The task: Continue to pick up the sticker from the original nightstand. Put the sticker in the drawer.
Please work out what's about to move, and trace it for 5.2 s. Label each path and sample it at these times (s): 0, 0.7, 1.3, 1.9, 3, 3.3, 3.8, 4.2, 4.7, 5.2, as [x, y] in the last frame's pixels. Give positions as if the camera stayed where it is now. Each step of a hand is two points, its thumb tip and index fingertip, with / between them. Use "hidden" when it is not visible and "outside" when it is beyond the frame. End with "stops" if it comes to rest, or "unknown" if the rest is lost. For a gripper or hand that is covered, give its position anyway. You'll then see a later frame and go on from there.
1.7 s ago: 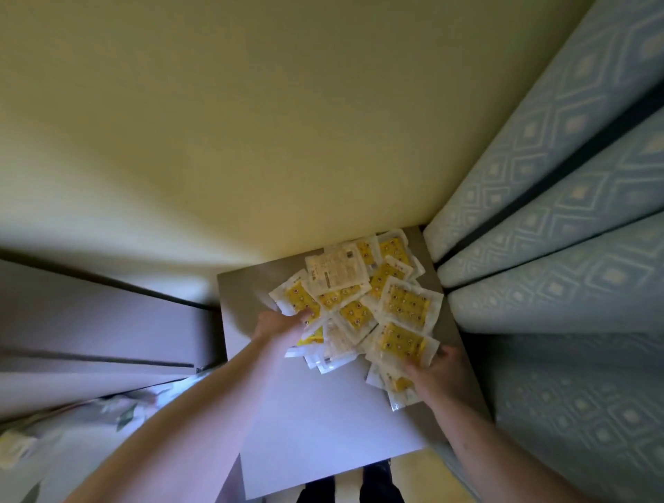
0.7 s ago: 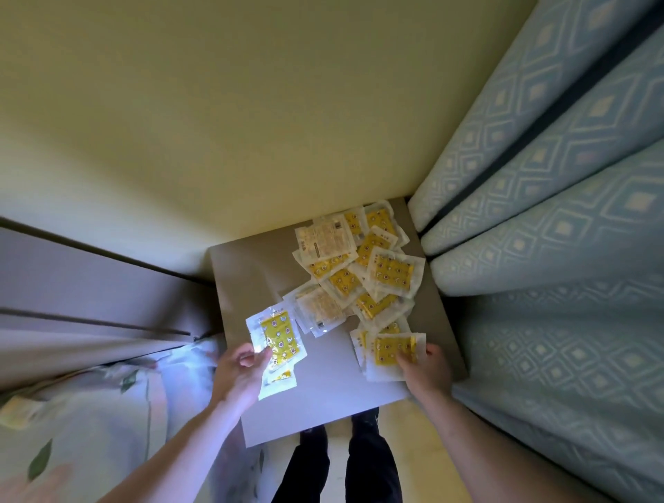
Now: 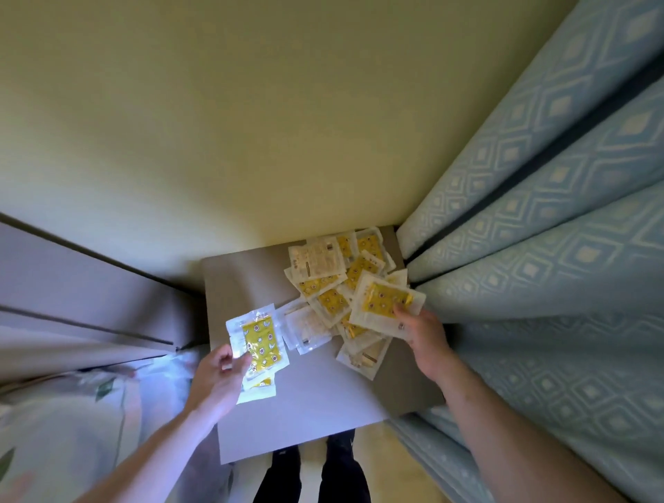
bunch of yellow sticker packets: [259, 345] [240, 334] outside hidden hidden hidden hidden hidden hidden hidden
bunch of yellow sticker packets: [386, 303] [386, 299] [316, 443] hidden hidden hidden hidden hidden hidden hidden
left hand: [251, 355]/[243, 370] [231, 345]/[226, 357] outside unknown
right hand: [390, 304]/[388, 298] [393, 301]/[397, 304] [326, 447]/[338, 436] unknown

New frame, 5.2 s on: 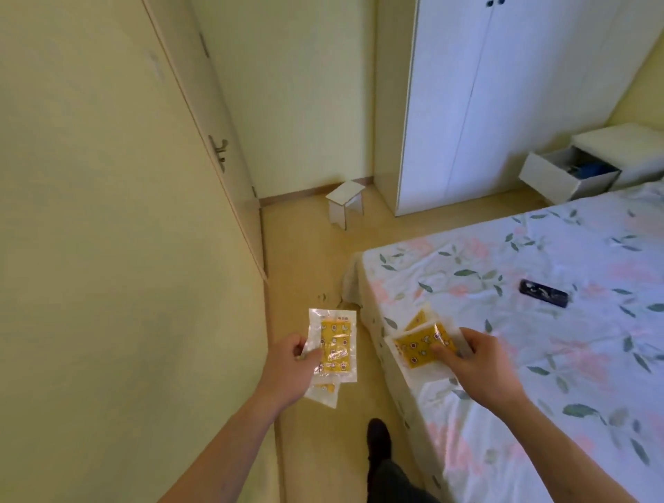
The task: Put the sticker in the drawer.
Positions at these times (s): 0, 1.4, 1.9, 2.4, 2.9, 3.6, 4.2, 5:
bunch of yellow sticker packets: [333, 348] [322, 99] [359, 74] [416, 71] [489, 64] [553, 76] [600, 80] [621, 70]
bunch of yellow sticker packets: [424, 345] [364, 128] [388, 92] [434, 84] [504, 85] [582, 77] [626, 88] [626, 101]
left hand: [320, 352]/[319, 355] [320, 117]/[319, 119] [356, 89]/[353, 94] [413, 83]/[405, 86] [485, 78]/[479, 78] [553, 88]/[546, 87] [600, 95]/[588, 95] [588, 108]/[582, 112]
right hand: [433, 345]/[451, 361] [367, 126]/[366, 127] [390, 90]/[389, 90] [436, 85]/[435, 86] [505, 88]/[504, 89] [586, 82]/[585, 83] [628, 92]/[627, 94] [627, 106]/[627, 107]

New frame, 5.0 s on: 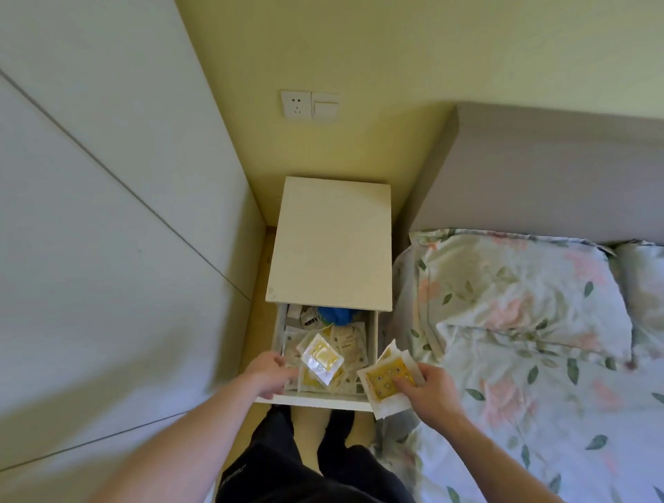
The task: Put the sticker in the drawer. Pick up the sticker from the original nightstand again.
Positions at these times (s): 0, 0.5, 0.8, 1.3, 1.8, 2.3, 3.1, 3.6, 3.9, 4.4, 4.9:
bunch of yellow sticker packets: [390, 380] [336, 361] [346, 366] [348, 362] [360, 359] [335, 364] hidden hidden hidden hidden hidden
left hand: [299, 370]/[287, 363] [266, 367]/[262, 363] [266, 383]/[263, 380] [281, 371]/[278, 369] [283, 379]/[282, 372] [295, 380]/[300, 367] outside outside unknown
right hand: [395, 377]/[398, 378] [341, 359]/[344, 357] [351, 362]/[354, 362] [357, 359]/[353, 356] [370, 361]/[369, 354] [369, 386]/[384, 364] outside unknown

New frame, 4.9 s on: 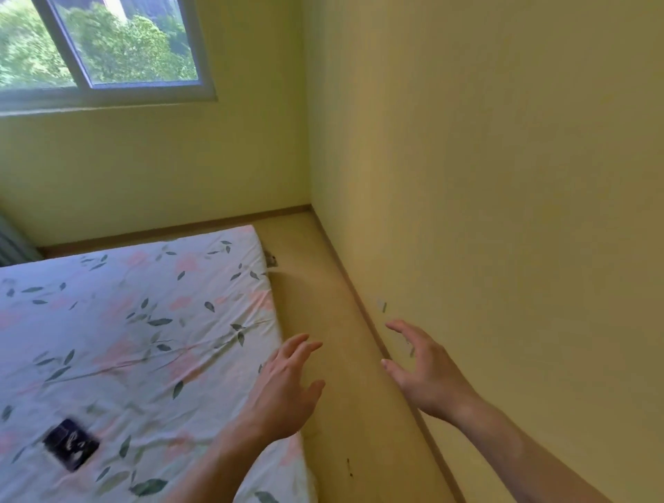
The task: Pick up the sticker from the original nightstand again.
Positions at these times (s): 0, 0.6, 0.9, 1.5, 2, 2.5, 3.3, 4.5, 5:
left hand: [324, 380]/[321, 340] [277, 233]/[272, 219] [267, 188]/[263, 177] [239, 148]/[232, 143] [217, 133]/[210, 131] [203, 114]/[196, 113] [107, 119]/[95, 119] outside outside
right hand: [382, 364]/[385, 324] [321, 215]/[318, 197] [295, 175]/[292, 161] [263, 130]/[257, 122] [240, 109]/[233, 103] [216, 99]/[208, 95] [113, 101]/[99, 98] outside outside

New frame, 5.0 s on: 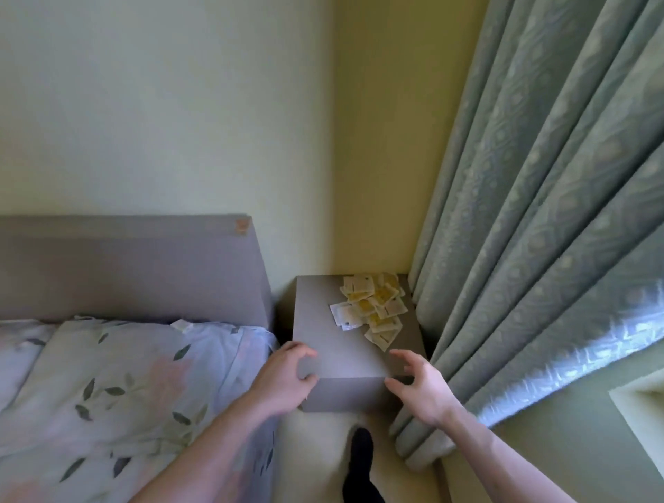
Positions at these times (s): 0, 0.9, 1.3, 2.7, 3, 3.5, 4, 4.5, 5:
bunch of white-backed sticker packets: [345, 315] [345, 315] [351, 316] [332, 319] [330, 314] [327, 312] [319, 312] [319, 313] [297, 346]
bunch of yellow and white sticker packets: [383, 327] [383, 327] [380, 329] [381, 309] [384, 295] [383, 302] [379, 305] [383, 309] [342, 323]
left hand: [314, 381]/[315, 361] [342, 309]/[340, 303] [352, 309]/[345, 299] [325, 315]/[315, 318] [324, 307]/[311, 316] [320, 304]/[308, 314] [312, 305]/[306, 314] [309, 309]/[307, 313] [288, 344]/[291, 356]
right hand: [388, 387]/[391, 357] [377, 311]/[398, 317] [383, 314]/[387, 322] [378, 301]/[382, 298] [380, 285]/[386, 290] [379, 292]/[387, 301] [380, 299]/[384, 305] [381, 303]/[384, 296] [350, 313]/[348, 303]

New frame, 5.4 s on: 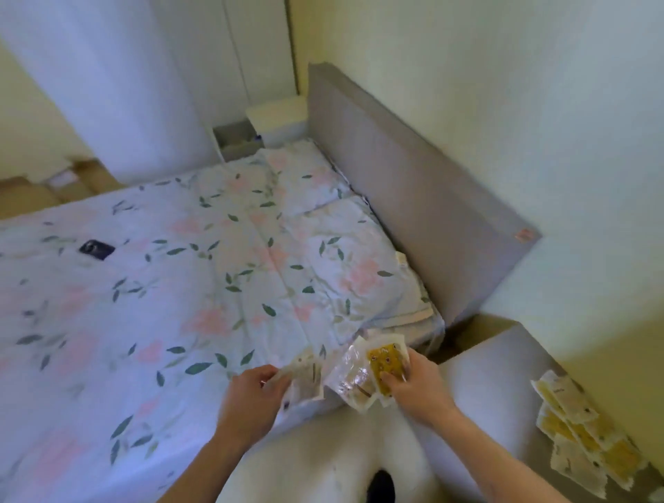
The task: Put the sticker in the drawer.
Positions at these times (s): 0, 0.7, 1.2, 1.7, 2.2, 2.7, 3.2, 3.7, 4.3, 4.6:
bunch of white-backed sticker packets: [302, 378] outside outside outside outside outside outside outside outside outside
bunch of yellow and white sticker packets: [371, 368] outside outside outside outside outside outside outside outside outside
left hand: [282, 376]/[272, 401] outside outside outside outside outside outside outside outside outside
right hand: [380, 379]/[379, 367] outside outside outside outside outside outside outside outside outside

